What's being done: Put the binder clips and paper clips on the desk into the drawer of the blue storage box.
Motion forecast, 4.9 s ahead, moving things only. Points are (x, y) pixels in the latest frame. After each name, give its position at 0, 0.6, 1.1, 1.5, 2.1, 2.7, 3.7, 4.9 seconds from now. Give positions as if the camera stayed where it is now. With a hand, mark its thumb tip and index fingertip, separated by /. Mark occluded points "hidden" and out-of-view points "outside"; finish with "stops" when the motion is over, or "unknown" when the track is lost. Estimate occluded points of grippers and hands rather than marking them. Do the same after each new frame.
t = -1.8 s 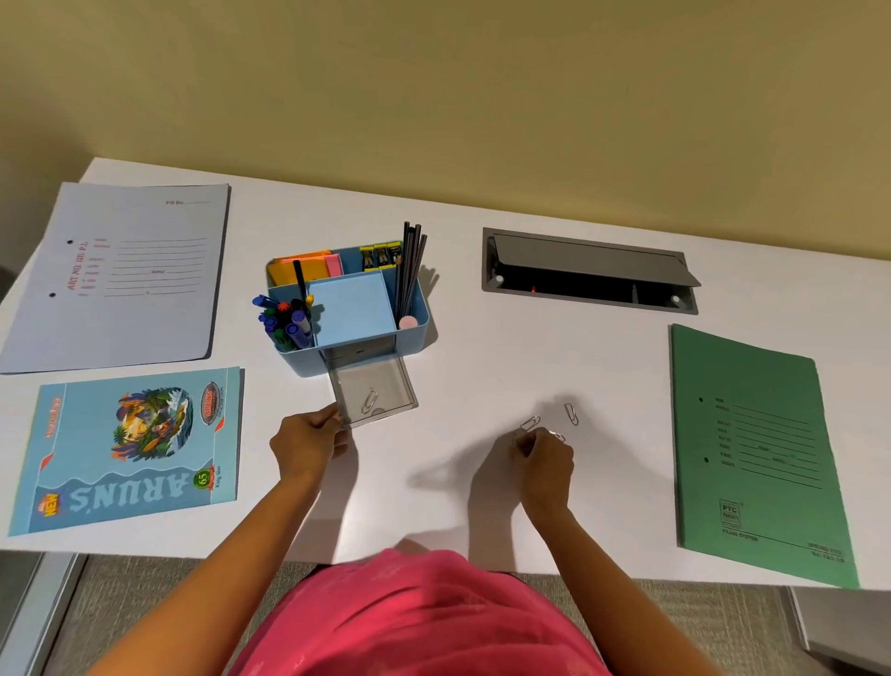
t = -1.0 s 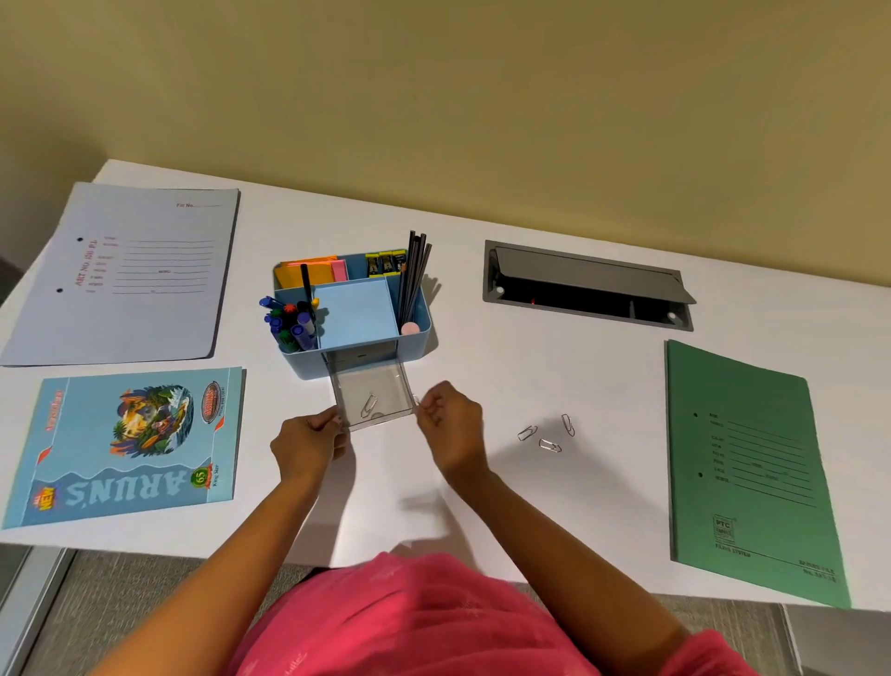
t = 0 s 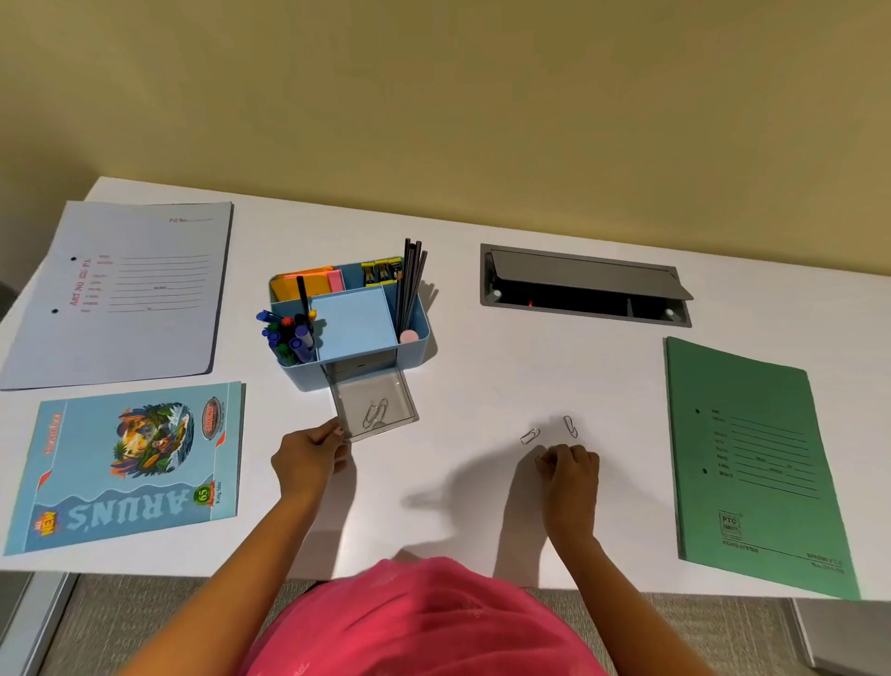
metal paper clip: (548, 452) (443, 410) (372, 407) (355, 417) stops
metal paper clip: (571, 426) (571, 426) (571, 426) (567, 424) (563, 421) (393, 383) (368, 400) (368, 400)
metal paper clip: (530, 435) (530, 435) (530, 435) (530, 435) (530, 435) (530, 435) (531, 433) (389, 414)
left hand: (337, 428)/(336, 420) (336, 429)/(337, 421) (338, 427)/(337, 421) (338, 429)/(340, 423) (338, 428)/(341, 423) (338, 428)/(338, 422) (342, 432)/(349, 423) (329, 423)/(353, 437)
right hand: (550, 474)/(547, 471) (445, 413)/(441, 415) (379, 397)/(377, 393) (535, 418)/(528, 409) (570, 429)/(578, 426) (397, 384)/(397, 382) (535, 449)/(536, 453) (421, 426)/(426, 412)

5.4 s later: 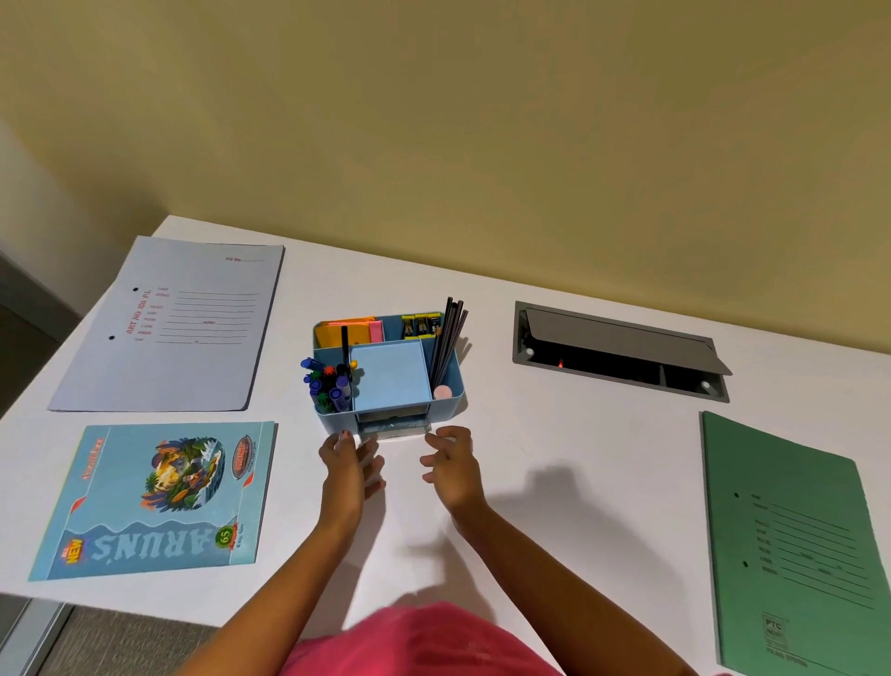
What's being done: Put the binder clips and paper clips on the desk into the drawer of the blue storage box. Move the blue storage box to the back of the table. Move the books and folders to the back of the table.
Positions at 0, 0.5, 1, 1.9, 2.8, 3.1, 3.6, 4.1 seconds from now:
blue storage box: (388, 374) (388, 374) (387, 373) (366, 280) (364, 260) stops
clear plastic drawer: (393, 424) (391, 418) (392, 417) (362, 318) (361, 296) stops
blue illustrated notebook: (159, 496) (159, 496) (159, 496) (159, 496) (159, 496) (159, 496) (159, 496) (178, 512)
left hand: (347, 432)/(353, 433) (300, 410)/(309, 408) (320, 377)/(323, 398) (298, 274)/(299, 279) (298, 269)/(307, 263) (319, 323)/(312, 317) (250, 465)/(249, 444) (236, 550)/(221, 510)
right hand: (444, 455)/(438, 437) (469, 386)/(474, 379) (455, 381)/(456, 392) (418, 302)/(421, 305) (417, 281)/(420, 288) (414, 315)/(413, 310) (354, 446)/(342, 435) (274, 510)/(255, 465)

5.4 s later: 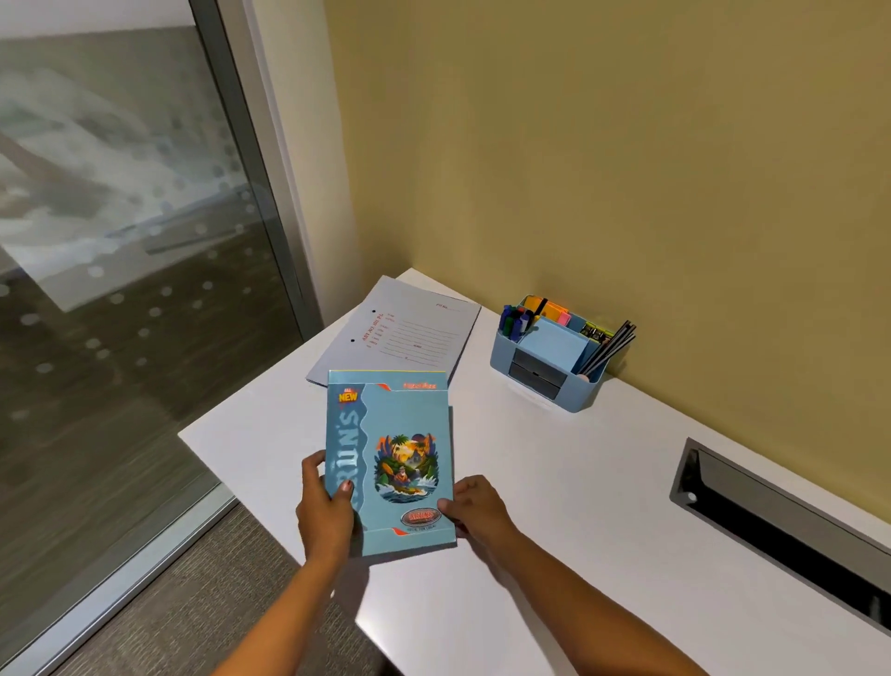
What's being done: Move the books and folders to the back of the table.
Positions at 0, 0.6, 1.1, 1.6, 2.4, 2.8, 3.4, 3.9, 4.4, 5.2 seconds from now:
blue illustrated notebook: (391, 461) (552, 442) (640, 475) (621, 450) (624, 438) stops
left hand: (347, 482)/(335, 457) (508, 439)/(503, 415) (606, 462)/(581, 424) (576, 445)/(581, 421) (569, 492)/(577, 447) (568, 482)/(573, 438) (529, 584)/(547, 544) outside/(724, 669) outside outside
right hand: (432, 506)/(453, 496) (566, 491)/(574, 479) (653, 525)/(667, 524) (644, 481)/(655, 483) (616, 516)/(633, 486) (647, 525)/(669, 494) (666, 666)/(675, 635) outside outside outside

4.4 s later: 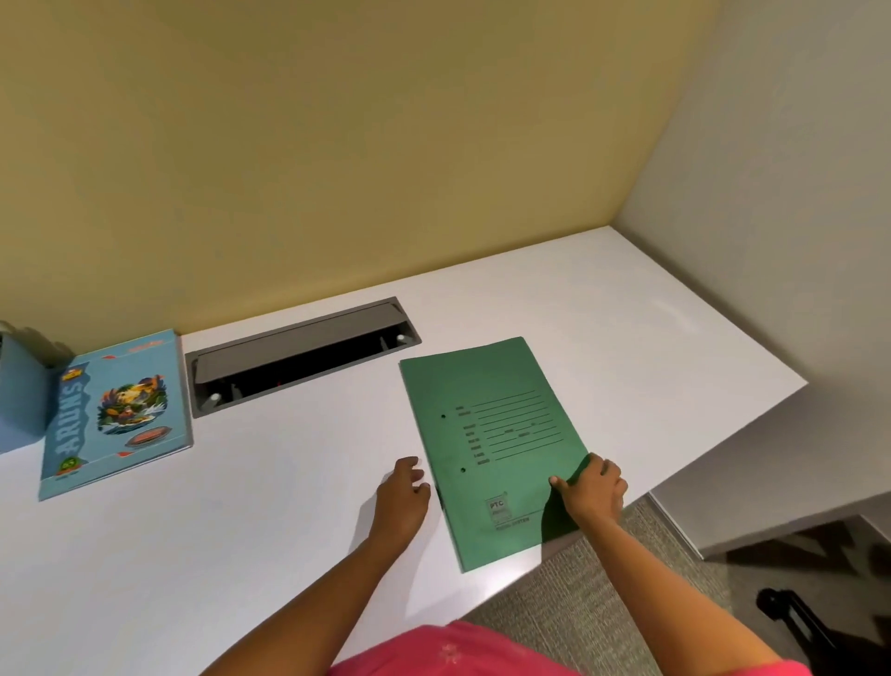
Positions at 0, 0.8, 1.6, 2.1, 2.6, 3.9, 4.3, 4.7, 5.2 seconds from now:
green folder: (497, 443) (512, 360) (488, 316) (475, 311) (472, 316) (428, 264) stops
left hand: (422, 485)/(416, 462) (453, 403)/(446, 386) (456, 364)/(451, 339) (437, 368)/(424, 347) (414, 382)/(405, 363) outside outside outside outside
right hand: (552, 476)/(591, 461) (578, 399)/(605, 402) (543, 361)/(567, 354) (528, 359)/(560, 365) (522, 377)/(549, 374) outside outside outside outside

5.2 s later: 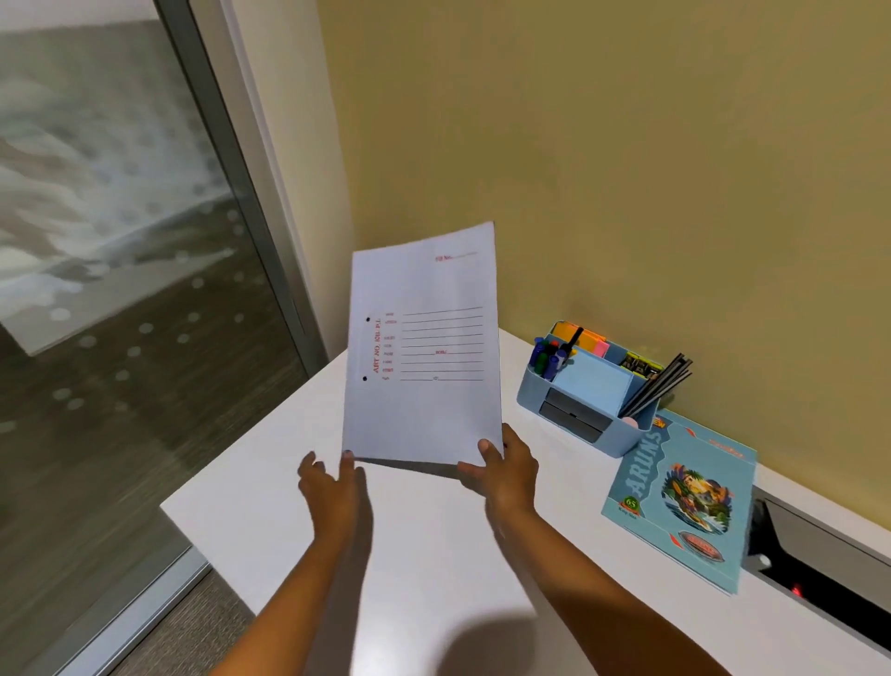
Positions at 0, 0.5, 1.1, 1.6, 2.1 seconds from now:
pale lavender folder: (423, 348) (643, 408) outside outside outside
left hand: (348, 453)/(314, 451) (538, 515)/(535, 502) outside outside outside
right hand: (477, 445)/(484, 425) (754, 570)/(757, 539) outside outside outside

